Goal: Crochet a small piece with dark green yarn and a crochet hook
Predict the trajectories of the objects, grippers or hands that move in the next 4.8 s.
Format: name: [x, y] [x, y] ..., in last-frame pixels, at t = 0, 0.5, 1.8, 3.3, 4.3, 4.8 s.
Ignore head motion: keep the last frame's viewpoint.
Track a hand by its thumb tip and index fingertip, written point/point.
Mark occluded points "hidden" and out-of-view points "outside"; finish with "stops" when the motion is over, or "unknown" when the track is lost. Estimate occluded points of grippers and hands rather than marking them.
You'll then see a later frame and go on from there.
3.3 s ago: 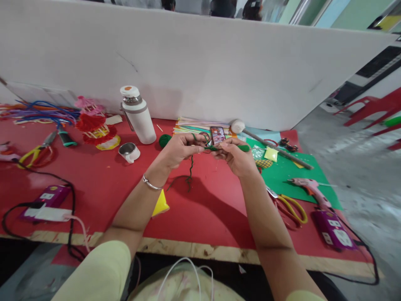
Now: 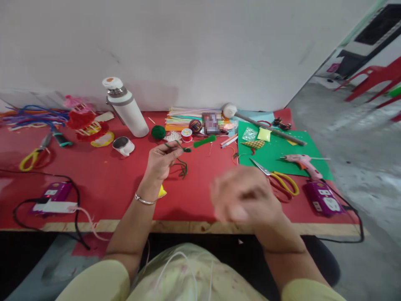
green-handled crochet hook: [204, 142] [214, 164] [214, 168] [215, 169] [214, 169] [216, 166]
dark green yarn crochet piece: [187, 150] [196, 167] [198, 171] [199, 171] [198, 171] [200, 167]
left hand: [184, 152]/[180, 145] [196, 168]/[194, 159] [198, 170]/[197, 163] stops
right hand: [211, 194]/[212, 194] [198, 168]/[199, 160] [200, 170]/[201, 169] [202, 169]/[200, 172] [201, 171]/[201, 170] [204, 167]/[204, 166]

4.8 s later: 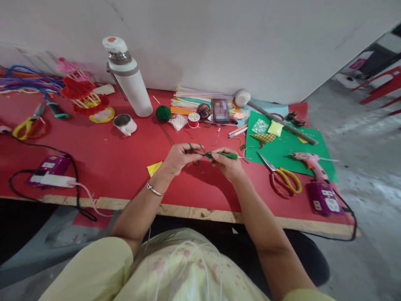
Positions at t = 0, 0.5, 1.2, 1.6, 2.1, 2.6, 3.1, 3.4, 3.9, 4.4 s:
green-handled crochet hook: [226, 155] [225, 154] [226, 155] [225, 155] [225, 157] [225, 157] [223, 159] [220, 161] [218, 168] [221, 165]
right hand: [212, 155]/[212, 154] [212, 156]/[212, 154] [212, 157]/[212, 156] [211, 157]/[211, 156] [210, 156]/[209, 154] [211, 155]/[209, 155] [209, 155]/[207, 156] [207, 157]/[206, 157] [207, 159]/[204, 155] [206, 161]/[203, 160]

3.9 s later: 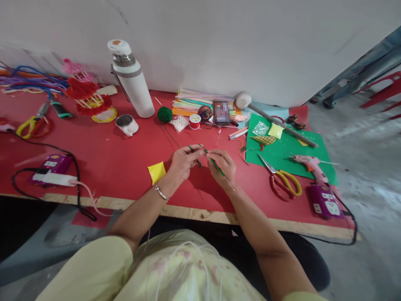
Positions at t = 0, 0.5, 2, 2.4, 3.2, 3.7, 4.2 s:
dark green yarn crochet piece: [206, 151] [203, 157] [206, 154] [204, 153] [202, 153] [203, 154] [198, 154]
left hand: [207, 153]/[202, 149] [200, 158]/[199, 153] [206, 154]/[203, 147] [204, 153]/[201, 148] [203, 153]/[200, 144] [202, 154]/[202, 149] [195, 155]/[196, 149]

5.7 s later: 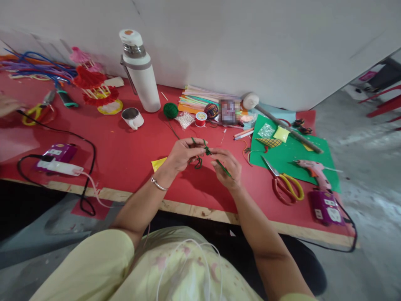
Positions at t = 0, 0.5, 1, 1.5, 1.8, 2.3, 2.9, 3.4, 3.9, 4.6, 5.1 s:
green-handled crochet hook: [223, 168] [223, 169] [223, 169] [222, 169] [223, 169] [225, 169] [226, 168] [231, 165] [233, 159] [231, 158] [230, 157]
right hand: [212, 163]/[210, 158] [212, 163]/[210, 158] [212, 163]/[210, 158] [211, 165]/[209, 160] [212, 165]/[209, 160] [213, 164]/[209, 159] [213, 163]/[209, 159] [217, 161]/[213, 159] [223, 156]/[217, 156] stops

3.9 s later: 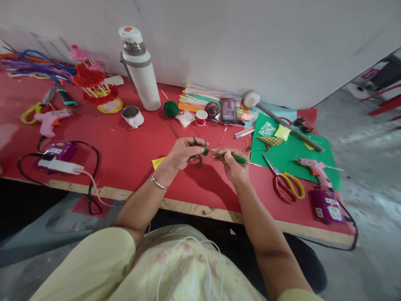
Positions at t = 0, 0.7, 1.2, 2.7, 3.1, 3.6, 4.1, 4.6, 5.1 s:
green-handled crochet hook: [234, 158] [232, 157] [231, 156] [237, 163] [240, 162] [232, 164] [236, 168] [241, 174] [250, 164]
dark green yarn crochet piece: [206, 152] [207, 151] [209, 151] [214, 146] [217, 146] [219, 141] [210, 148] [207, 151] [210, 151]
left hand: [205, 150]/[205, 145] [209, 150]/[207, 143] [211, 149]/[210, 144] [214, 146]/[209, 137] [216, 146]/[213, 135] [219, 143]/[215, 135] [210, 149]/[209, 138] [207, 151]/[209, 142] [211, 150]/[215, 145]
right hand: [224, 155]/[218, 154] [222, 154]/[217, 153] [225, 153]/[218, 153] [225, 150]/[221, 145] [228, 150]/[222, 146] [224, 152]/[222, 143] [223, 159]/[221, 151] [221, 165]/[219, 159] [233, 160]/[224, 154]

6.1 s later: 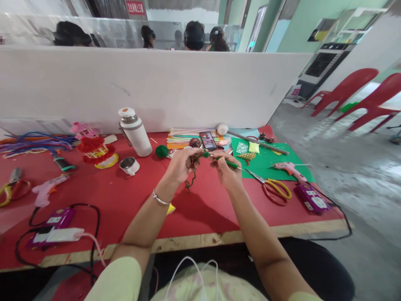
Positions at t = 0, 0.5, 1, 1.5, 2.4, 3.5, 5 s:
green-handled crochet hook: [227, 163] [226, 165] [219, 150] [224, 144] [222, 142] [224, 141] [216, 152]
dark green yarn crochet piece: [206, 155] [207, 159] [199, 152] [203, 146] [202, 144] [204, 143] [200, 143]
left hand: [200, 147]/[201, 155] [210, 160]/[205, 151] [202, 152]/[196, 144] [203, 147]/[199, 138] [204, 143]/[200, 137] [204, 142]/[198, 132] [202, 141]/[198, 134]
right hand: [219, 158]/[214, 156] [215, 163]/[213, 158] [203, 150]/[203, 147] [210, 140]/[207, 140] [207, 142]/[206, 140] [210, 140]/[208, 139] [205, 149]/[201, 146]

